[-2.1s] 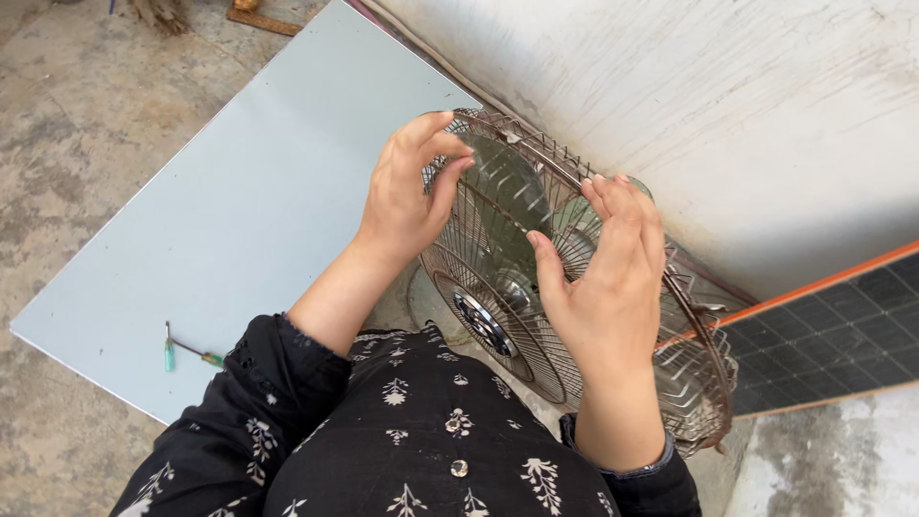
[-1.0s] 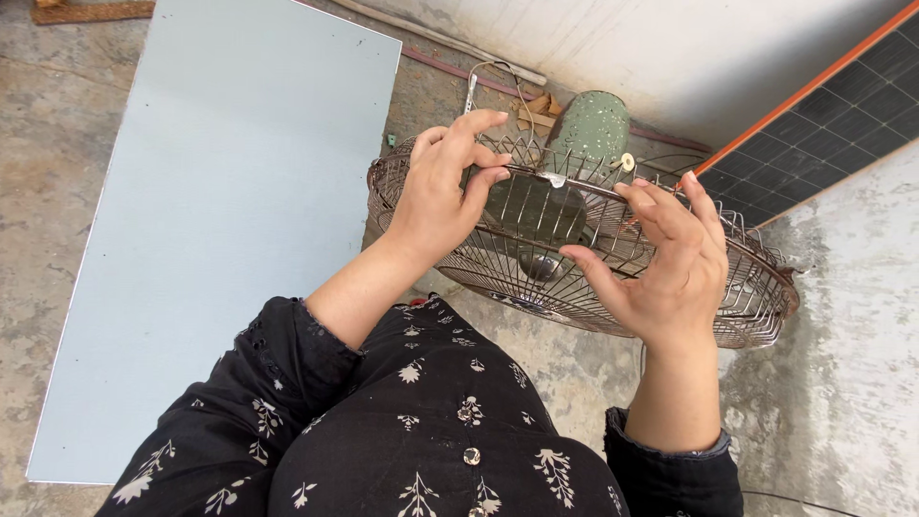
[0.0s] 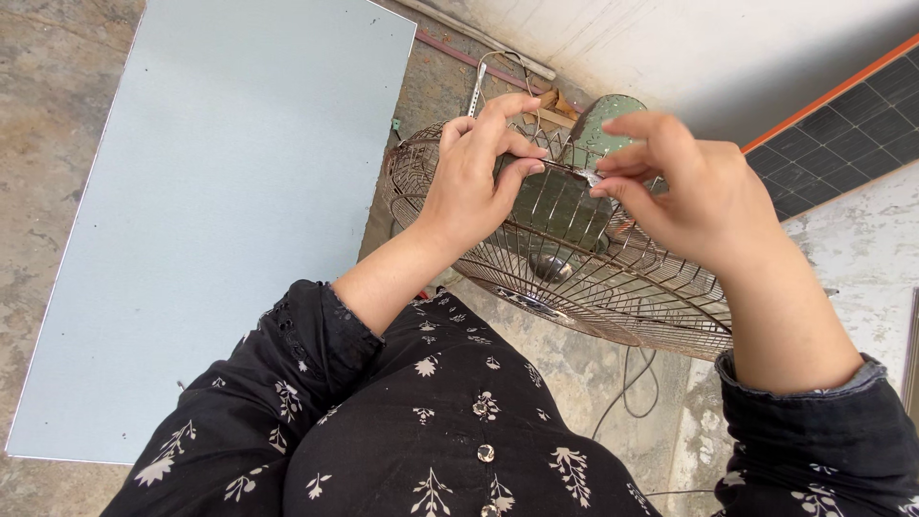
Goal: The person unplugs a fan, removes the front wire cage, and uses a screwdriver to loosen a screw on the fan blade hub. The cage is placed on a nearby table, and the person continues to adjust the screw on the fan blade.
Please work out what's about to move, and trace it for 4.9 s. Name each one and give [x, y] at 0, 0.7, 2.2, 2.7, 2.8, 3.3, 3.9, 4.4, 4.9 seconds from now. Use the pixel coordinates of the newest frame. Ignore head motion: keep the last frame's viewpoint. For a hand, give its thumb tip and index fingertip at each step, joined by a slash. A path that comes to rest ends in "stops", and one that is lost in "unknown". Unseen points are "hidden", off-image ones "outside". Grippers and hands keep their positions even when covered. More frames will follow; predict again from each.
front wire fan cage: [572, 258] [567, 249] [507, 258] [497, 256] [497, 256] [491, 256] [495, 255] [495, 260] [500, 262]
left hand: [534, 160]/[530, 102] [523, 159]/[520, 114] [385, 141]/[358, 101] [389, 143]/[361, 107] [386, 141]/[357, 107] [378, 146]/[363, 130] [390, 144]/[372, 126] [386, 144]/[368, 130] [368, 141]/[356, 131]
right hand: [604, 174]/[621, 131] [617, 171]/[646, 153] [469, 145]/[460, 104] [476, 141]/[461, 148] [482, 147]/[461, 153] [469, 147]/[449, 153] [476, 154]/[447, 144] [473, 158]/[446, 138] [476, 159]/[453, 149]

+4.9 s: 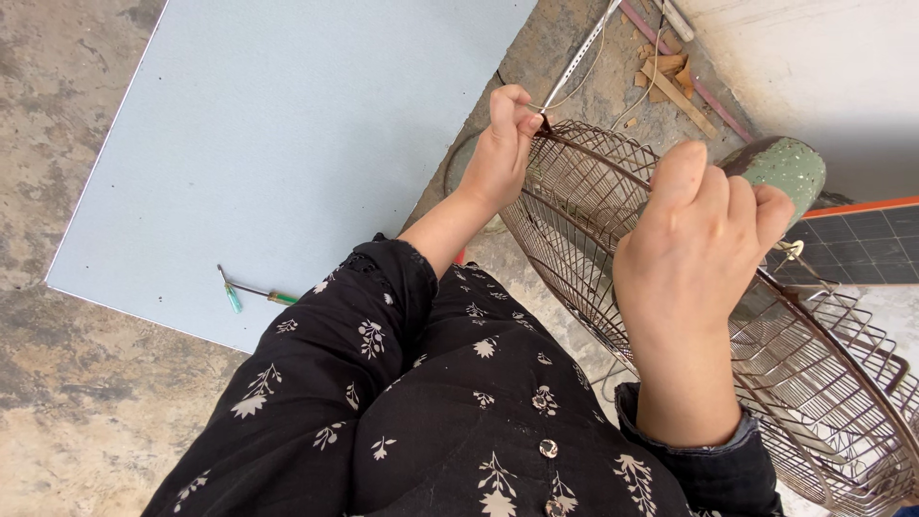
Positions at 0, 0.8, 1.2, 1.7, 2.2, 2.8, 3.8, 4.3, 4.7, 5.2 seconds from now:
front wire fan cage: [649, 312] [660, 314] [671, 330] [695, 333] [746, 351] [746, 351] [667, 249] [676, 254] [645, 256] [642, 257]
left hand: [535, 116]/[526, 100] [546, 105]/[518, 75] [567, 127]/[550, 78] [544, 109]/[539, 77] [663, 171]/[663, 148] [662, 353]/[670, 333] [637, 319]/[755, 353] [664, 323]/[714, 318] [668, 317]/[695, 301] [662, 326]/[683, 310]
right hand: [690, 207]/[676, 190] [685, 187]/[696, 161] [659, 190]/[701, 111] [740, 298]/[774, 274] [791, 415]/[880, 427] [703, 448]/[763, 454] [595, 319]/[635, 333] [578, 278]/[601, 278] [585, 272]/[588, 264] [591, 274]/[590, 256]

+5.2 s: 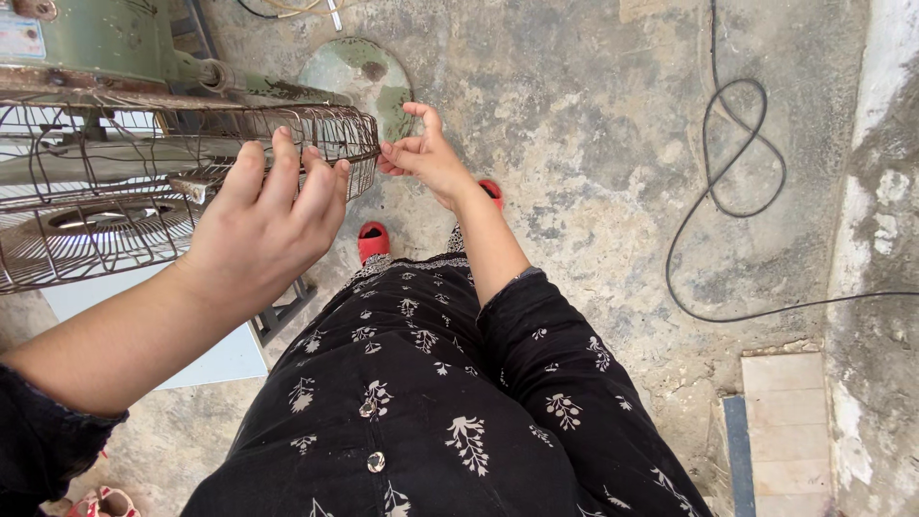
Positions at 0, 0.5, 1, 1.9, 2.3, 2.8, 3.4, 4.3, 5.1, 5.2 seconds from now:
front wire fan cage: [144, 208] [144, 214] [132, 215] [138, 206] [133, 217] [140, 214] [92, 233] outside outside outside
left hand: [315, 212]/[333, 158] [321, 205]/[338, 158] [315, 198]/[329, 159] [283, 219]/[335, 165] [304, 225]/[362, 176] [319, 218]/[406, 206] [362, 232]/[438, 231] outside outside outside
right hand: [382, 143]/[401, 106] [385, 130]/[395, 105] [390, 160]/[397, 113] [395, 141]/[412, 114] [364, 205]/[385, 172] [330, 181]/[331, 145] [371, 151]/[387, 123] [398, 175]/[466, 117] [344, 219]/[384, 209] [269, 257]/[254, 294]

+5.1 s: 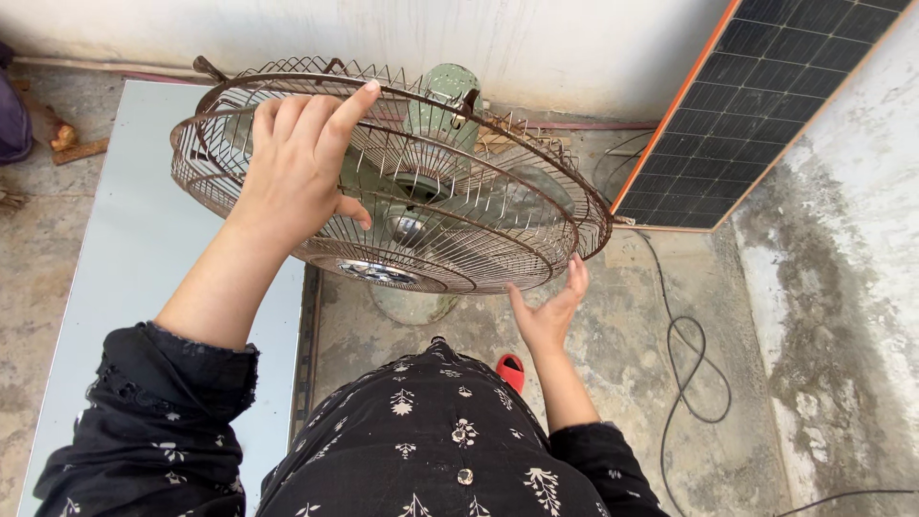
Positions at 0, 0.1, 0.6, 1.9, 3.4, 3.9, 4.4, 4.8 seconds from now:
front wire fan cage: [381, 223] [375, 216] [362, 217] [361, 199] [374, 159] [375, 195] [389, 215] [402, 223]
left hand: [367, 231]/[368, 85] [363, 228]/[364, 89] [361, 249]/[350, 132] [389, 226]/[385, 114] [303, 209]/[276, 152] [302, 239]/[266, 195] [306, 280]/[279, 243] [330, 293]/[288, 254]
right hand: [508, 284]/[573, 260] [498, 276]/[563, 255] [478, 260]/[515, 180] [499, 232]/[539, 147] [565, 235]/[588, 229] [561, 197]/[548, 209] [537, 202]/[554, 207] [533, 171]/[552, 187]

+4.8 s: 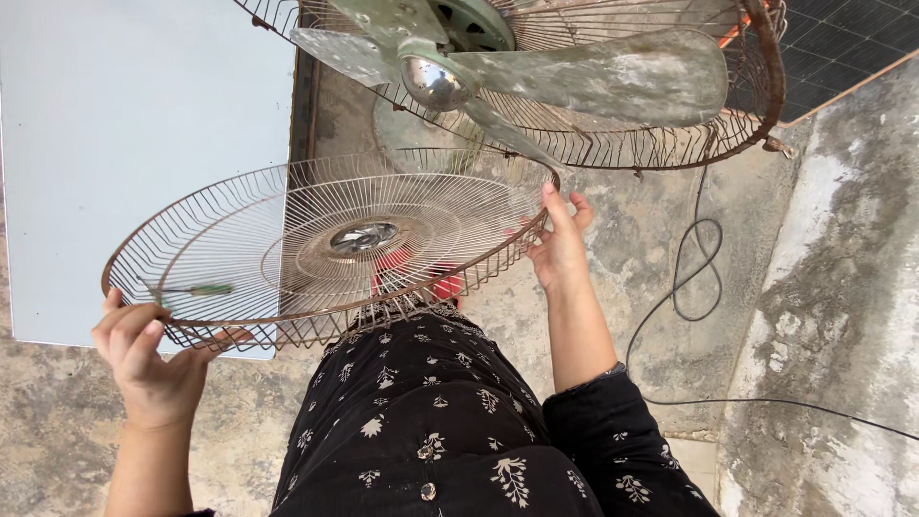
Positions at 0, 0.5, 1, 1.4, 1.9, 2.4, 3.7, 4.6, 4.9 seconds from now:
front wire fan cage: [342, 250] [272, 262] [139, 319] outside outside outside [6, 282] [186, 114] [176, 49]
left hand: [238, 330]/[159, 325] [204, 348]/[139, 348] [183, 356]/[106, 355] [154, 376]/[95, 367] [133, 416]/[0, 419] [147, 409]/[46, 403] [175, 332]/[156, 311] [296, 309]/[251, 262] [281, 276]/[230, 229]
right hand: [547, 188]/[570, 191] [550, 207]/[537, 219] [516, 205]/[526, 197] [330, 382]/[314, 314] [255, 361]/[176, 342] [261, 361]/[193, 348] [316, 279]/[290, 285] [354, 259]/[336, 258] [338, 206]/[305, 203]

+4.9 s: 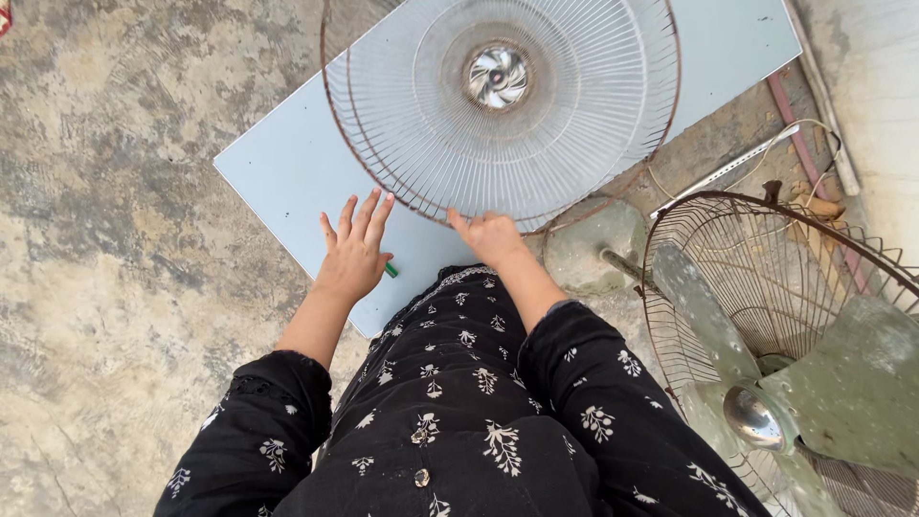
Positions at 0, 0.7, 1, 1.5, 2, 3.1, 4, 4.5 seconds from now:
front wire fan cage: [498, 75] [551, 37] [565, 35] [550, 23] [563, 33] stops
green-handled screwdriver: [389, 269] [389, 269] [389, 269] [389, 269] [389, 269] [375, 184] [460, 231] [536, 264]
left hand: [388, 257]/[388, 197] [386, 217]/[379, 157] [371, 228]/[358, 168] [318, 259]/[280, 206] [271, 279]/[220, 232] [275, 283]/[223, 239] [384, 286]/[356, 218] [468, 360]/[475, 288]
right hand: [471, 231]/[450, 209] [516, 146]/[499, 97] [507, 155]/[504, 94] [499, 150]/[490, 93] [336, 212]/[318, 172] [363, 210]/[349, 161] [451, 292]/[470, 233] [512, 379]/[592, 343]

